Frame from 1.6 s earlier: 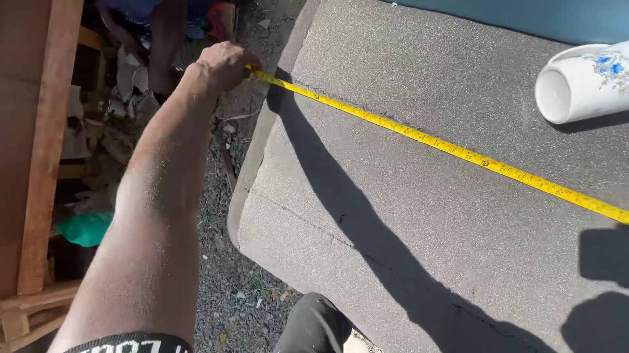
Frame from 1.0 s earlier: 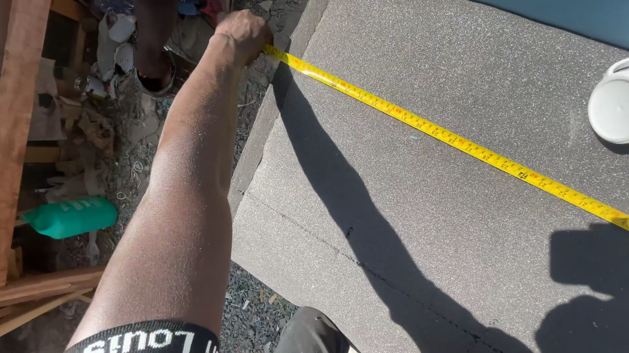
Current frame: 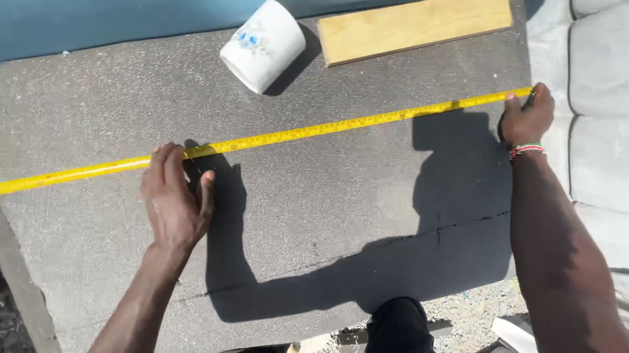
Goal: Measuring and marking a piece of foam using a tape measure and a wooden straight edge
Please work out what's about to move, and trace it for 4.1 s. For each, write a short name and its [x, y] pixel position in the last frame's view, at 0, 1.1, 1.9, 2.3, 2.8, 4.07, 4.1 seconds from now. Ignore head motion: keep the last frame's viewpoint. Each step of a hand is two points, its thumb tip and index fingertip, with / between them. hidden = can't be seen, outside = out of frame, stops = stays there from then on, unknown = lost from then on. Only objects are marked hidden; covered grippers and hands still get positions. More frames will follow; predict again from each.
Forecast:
yellow tape measure: [270, 138] [350, 124] [340, 126] [338, 126] [337, 126] stops
thin marking tool: hidden [480, 169] [440, 118] [436, 128] [435, 119] [435, 95] [435, 91]
left hand: [206, 172]/[181, 147] [430, 139]/[417, 101] stops
right hand: [507, 95]/[530, 89] [477, 182]/[479, 173] [439, 127]/[439, 123] [438, 138]/[437, 133] [436, 135]/[435, 129] [439, 106]/[438, 108] [438, 103]/[437, 106]

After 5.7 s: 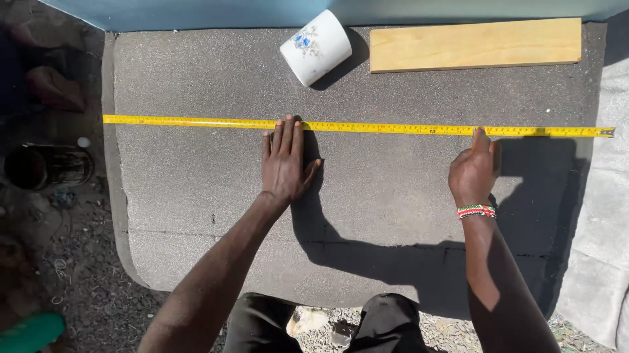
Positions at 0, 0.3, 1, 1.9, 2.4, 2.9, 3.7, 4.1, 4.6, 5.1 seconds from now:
yellow tape measure: [356, 127] [333, 123] [292, 127] [288, 126] [287, 126] [285, 126] [289, 126] [268, 125] [235, 126] [218, 127]
thin marking tool: hidden hidden [332, 145] [338, 143] [337, 125] [336, 114] [324, 134] [329, 136] [270, 135] [216, 138]
left hand: [325, 164]/[305, 123] [293, 160]/[276, 124] [292, 165]/[277, 130] [294, 164]/[279, 129] [294, 163]/[280, 129] [294, 163]/[280, 129] [296, 164]/[282, 129] [210, 152]/[190, 120] [193, 153]/[177, 123] [195, 153]/[178, 123]
right hand: [473, 144]/[476, 131] [484, 142]/[493, 126] [331, 157]/[331, 153] [340, 156]/[338, 159] [341, 137]/[339, 138] [339, 123]/[337, 126] [327, 144]/[332, 139] [332, 146]/[335, 142] [276, 146]/[278, 142] [220, 147]/[220, 151]

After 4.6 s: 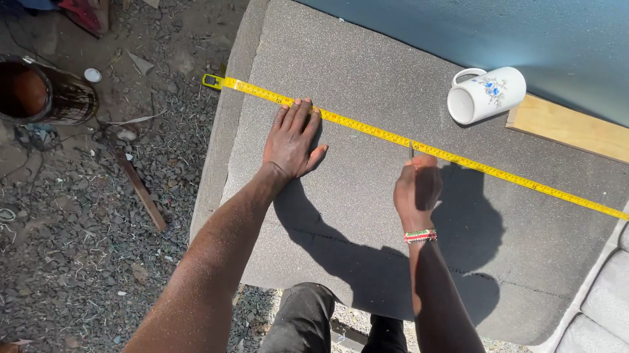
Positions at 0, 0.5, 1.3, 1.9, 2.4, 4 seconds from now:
yellow tape measure: [383, 134] [369, 130] [376, 131] [353, 123] [349, 123] [349, 268]
thin marking tool: [411, 151] [353, 138] [351, 150] [360, 126] [358, 115] [401, 271]
left hand: [328, 147]/[319, 111] [327, 147]/[319, 112] [328, 146]/[320, 112] [328, 146]/[320, 112] [327, 147]/[320, 113] [262, 189]/[238, 190]
right hand: [414, 163]/[417, 160] [354, 148]/[355, 152] [353, 156]/[355, 164] [360, 135]/[362, 142] [361, 127]/[364, 133] [380, 299]/[390, 252]

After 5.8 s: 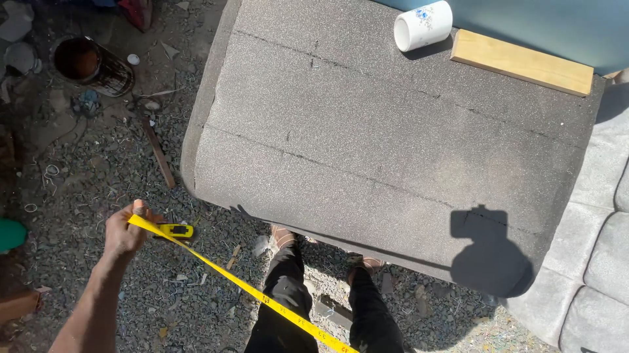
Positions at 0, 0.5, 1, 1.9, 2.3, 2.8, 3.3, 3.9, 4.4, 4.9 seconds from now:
yellow tape measure: [231, 277] [323, 328] [407, 306] [351, 332] [378, 335] [371, 344] [351, 308] [245, 197] [276, 142] [259, 142]
left hand: [142, 203]/[156, 221] [235, 291]/[240, 299] [267, 284]/[259, 274] [320, 338]/[318, 349] [354, 345]/[345, 351] [382, 346]/[379, 333] [334, 322]/[334, 325] [247, 227]/[253, 231] [253, 69]/[261, 81] [276, 72]/[268, 80]

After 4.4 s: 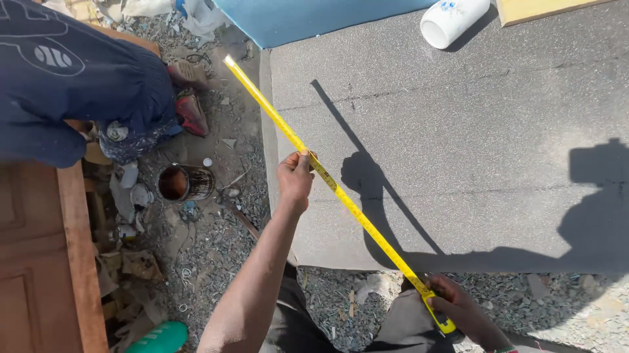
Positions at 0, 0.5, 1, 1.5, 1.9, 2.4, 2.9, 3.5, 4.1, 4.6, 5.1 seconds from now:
yellow tape measure: [352, 206] [332, 203] [356, 198] [418, 248] [430, 226] [462, 222] [486, 200] [493, 207] stops
wooden straight edge: [541, 8] [541, 8] [541, 8] [541, 8] [541, 8] [524, 11] [502, 92] [321, 164] [341, 170] [338, 160] [344, 161]
left hand: [304, 151]/[316, 158] [323, 137]/[319, 147] [325, 139]/[320, 124] [354, 158]/[343, 136] [425, 129]/[425, 98] [510, 26]/outside [422, 149]/[432, 139] [331, 245]/[317, 228] [326, 121]/[323, 102] [329, 115]/[328, 96] [333, 113]/[330, 93]
right hand: [422, 300]/[420, 294] [359, 334]/[357, 338] [351, 313]/[347, 318] [373, 290]/[361, 290] [407, 249]/[393, 245] [459, 224]/[448, 219] [508, 198]/[507, 197] [338, 239]/[356, 223] [347, 243]/[348, 244] [342, 236]/[343, 238] [347, 237]/[348, 236]

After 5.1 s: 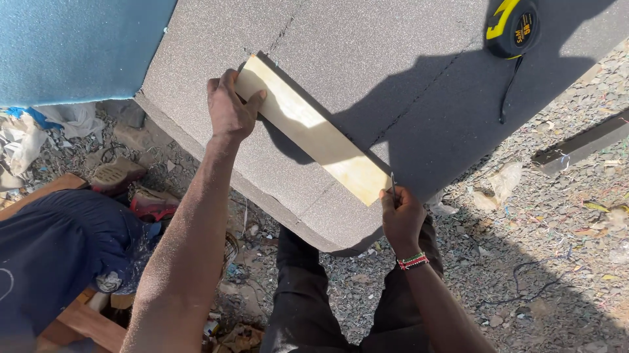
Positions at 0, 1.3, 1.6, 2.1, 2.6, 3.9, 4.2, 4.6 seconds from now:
wooden straight edge: [314, 130] [313, 127] [313, 129] [306, 120] [318, 141] [310, 131] [296, 129] [250, 83]
thin marking tool: [393, 185] [391, 181] [406, 185] [306, 86] hidden [393, 179] [381, 166] [335, 126]
left hand: [259, 91]/[237, 74] [259, 88]/[233, 74] [306, 130]/[246, 83] [329, 159]/[270, 91] [330, 162]/[271, 93] [315, 148]/[255, 86] [260, 116]/[216, 69] [224, 75]/[164, 26]
right hand: [385, 192]/[385, 190] [385, 189]/[387, 187] [402, 194]/[400, 179] [312, 103]/[312, 100] [280, 77]/[285, 84] [401, 189]/[399, 187] [381, 183]/[381, 183] [335, 145]/[329, 145]

